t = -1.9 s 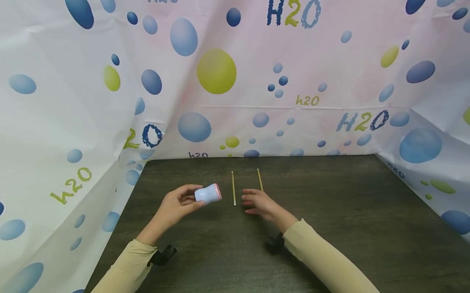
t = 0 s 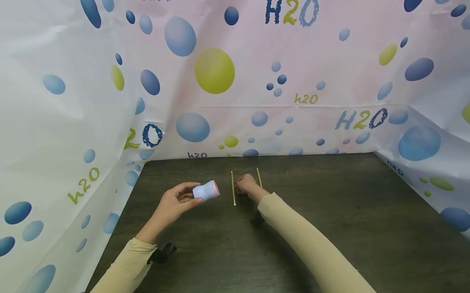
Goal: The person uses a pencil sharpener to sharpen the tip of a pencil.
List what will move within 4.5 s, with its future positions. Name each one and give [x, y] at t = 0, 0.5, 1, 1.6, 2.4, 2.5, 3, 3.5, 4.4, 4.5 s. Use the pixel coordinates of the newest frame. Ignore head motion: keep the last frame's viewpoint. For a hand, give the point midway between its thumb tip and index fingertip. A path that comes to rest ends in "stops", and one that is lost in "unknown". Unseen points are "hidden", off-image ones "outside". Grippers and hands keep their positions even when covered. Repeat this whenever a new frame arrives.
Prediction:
yellow pencil: [234, 188] [234, 188] [234, 188] [235, 188] [235, 186] [235, 187] [235, 190] [236, 189] [234, 197] [235, 200]
right hand: [234, 186] [231, 187] [232, 189] [233, 187] [233, 185] [233, 186] [232, 188] [234, 187] [233, 196] [233, 197]

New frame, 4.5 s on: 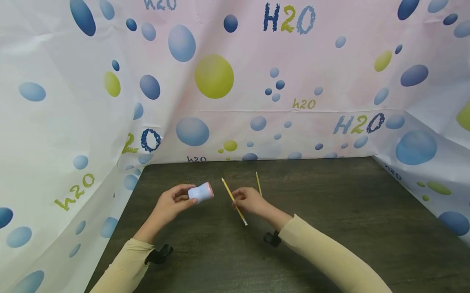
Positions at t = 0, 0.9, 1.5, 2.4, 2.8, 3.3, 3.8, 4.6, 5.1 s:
light blue pencil sharpener with pink top: [201, 193] [203, 194] [209, 195] [225, 198] [230, 201] [233, 200] [236, 205] [238, 203] [239, 198]
yellow pencil: [234, 202] [252, 200] [265, 200] [263, 200] [262, 199] [262, 197] [265, 206] [265, 200] [266, 199]
left hand: [195, 194] [198, 194] [203, 196] [218, 197] [224, 200] [227, 200] [232, 208] [232, 203] [232, 198]
right hand: [232, 200] [249, 199] [263, 200] [260, 201] [257, 202] [256, 198] [255, 206] [262, 202] [258, 201]

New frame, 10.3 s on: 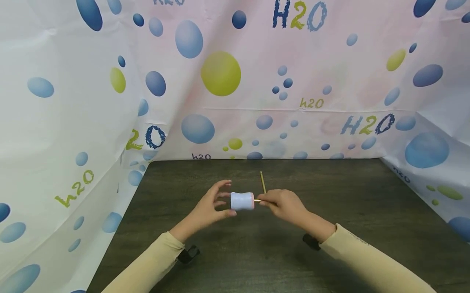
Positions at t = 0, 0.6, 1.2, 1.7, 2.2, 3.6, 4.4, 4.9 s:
left hand: [234, 198] [237, 206] [233, 200] [237, 209] [233, 200] [242, 209] [240, 208] [241, 202]

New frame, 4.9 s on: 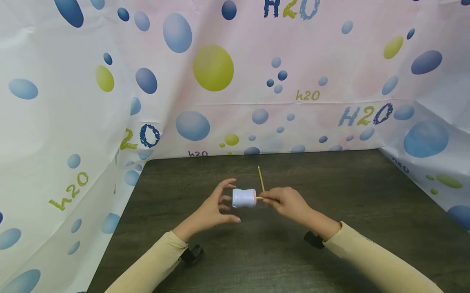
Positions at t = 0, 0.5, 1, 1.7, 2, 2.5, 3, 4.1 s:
light blue pencil sharpener with pink top: [245, 198] [246, 202] [245, 202] [243, 205] [246, 209] [247, 196] [243, 207] [242, 206]
yellow pencil: [272, 199] [272, 200] [272, 203] [270, 203] [273, 210] [275, 195] [271, 202] [270, 202]
left hand: [238, 198] [239, 206] [235, 199] [235, 206] [236, 212] [233, 195] [238, 208] [235, 204]
right hand: [261, 200] [262, 203] [260, 203] [261, 204] [260, 210] [263, 198] [261, 205] [261, 202]

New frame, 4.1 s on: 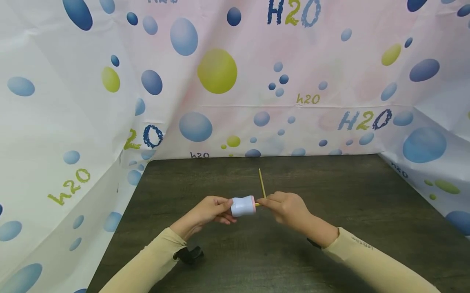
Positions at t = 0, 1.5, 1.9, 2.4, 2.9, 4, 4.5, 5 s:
left hand: [236, 204] [241, 208] [240, 203] [239, 204] [242, 211] [243, 213] [241, 204] [242, 206]
right hand: [262, 203] [262, 209] [262, 207] [267, 203] [262, 208] [263, 214] [263, 205] [270, 201]

